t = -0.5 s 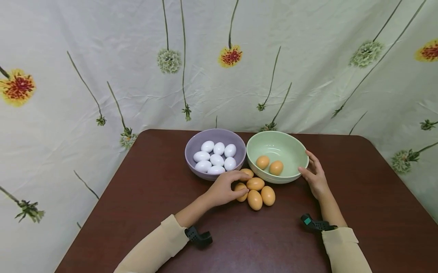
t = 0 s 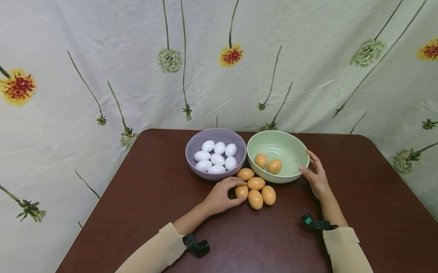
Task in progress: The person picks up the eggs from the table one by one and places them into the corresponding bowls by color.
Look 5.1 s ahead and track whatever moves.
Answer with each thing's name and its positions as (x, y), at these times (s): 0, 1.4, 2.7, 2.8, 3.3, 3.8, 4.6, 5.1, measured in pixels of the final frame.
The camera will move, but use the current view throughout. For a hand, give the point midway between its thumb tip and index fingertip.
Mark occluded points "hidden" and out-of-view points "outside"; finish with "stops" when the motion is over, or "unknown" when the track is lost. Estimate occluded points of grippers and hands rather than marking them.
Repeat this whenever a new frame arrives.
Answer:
brown egg: (242, 192) (244, 185) (266, 166) (267, 165) (274, 160) (284, 163) (289, 165) (284, 167)
left hand: (237, 191) (239, 187) (261, 166) (262, 165) (269, 161) (279, 163) (284, 166) (279, 166)

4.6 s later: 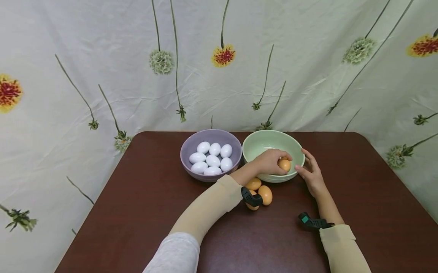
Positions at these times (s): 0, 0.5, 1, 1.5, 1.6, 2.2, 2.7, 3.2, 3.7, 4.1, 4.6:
brown egg: (284, 165) (279, 166) (278, 167) (276, 160) stops
left hand: (279, 166) (275, 166) (274, 166) (266, 159) (264, 160) (251, 172) (247, 188) (249, 202) stops

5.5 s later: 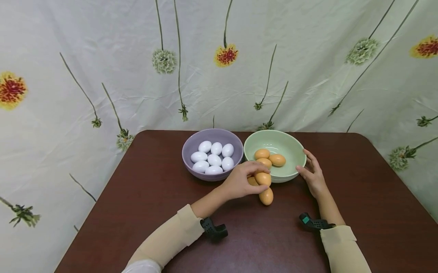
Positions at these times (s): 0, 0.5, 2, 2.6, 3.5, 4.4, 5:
brown egg: (263, 178) (272, 167) (281, 167) (279, 169) hidden (272, 168) (272, 168)
left hand: (259, 180) (268, 168) (278, 168) (275, 171) (277, 167) (270, 175) (266, 185)

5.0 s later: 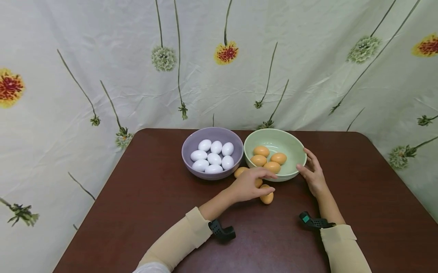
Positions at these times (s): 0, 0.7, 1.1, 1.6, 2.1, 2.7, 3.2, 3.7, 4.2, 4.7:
brown egg: (266, 195) (267, 194) (271, 203) (271, 204) (271, 203) (272, 196) (272, 184) (272, 175) (274, 165) (273, 159)
left hand: (266, 184) (268, 195) (270, 203) (270, 206) (269, 204) (270, 197) (270, 184) (270, 176) (272, 166) (272, 159)

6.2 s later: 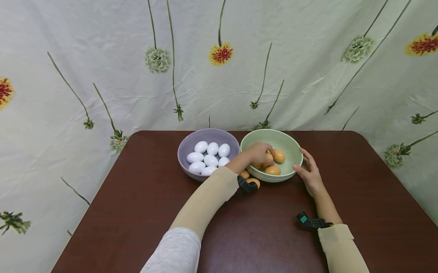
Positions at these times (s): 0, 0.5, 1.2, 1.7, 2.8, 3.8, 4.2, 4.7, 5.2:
brown egg: (253, 184) (253, 184) (253, 184) (253, 184) (250, 186) (255, 193) (254, 189) (259, 185) (264, 173)
left hand: (265, 160) (265, 159) (267, 153) (264, 162) (247, 183) (250, 193) (249, 189) (255, 185) (259, 173)

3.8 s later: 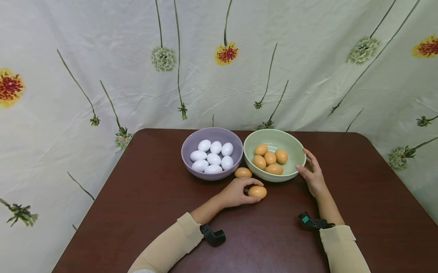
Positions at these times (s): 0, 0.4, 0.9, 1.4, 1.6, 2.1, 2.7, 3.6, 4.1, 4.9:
brown egg: (257, 192) (257, 188) (262, 184) (268, 173) (269, 168) (272, 156) (272, 156) (269, 163) stops
left hand: (252, 192) (252, 188) (257, 184) (262, 172) (264, 168) (267, 156) (268, 155) (263, 164) (264, 162) (261, 158)

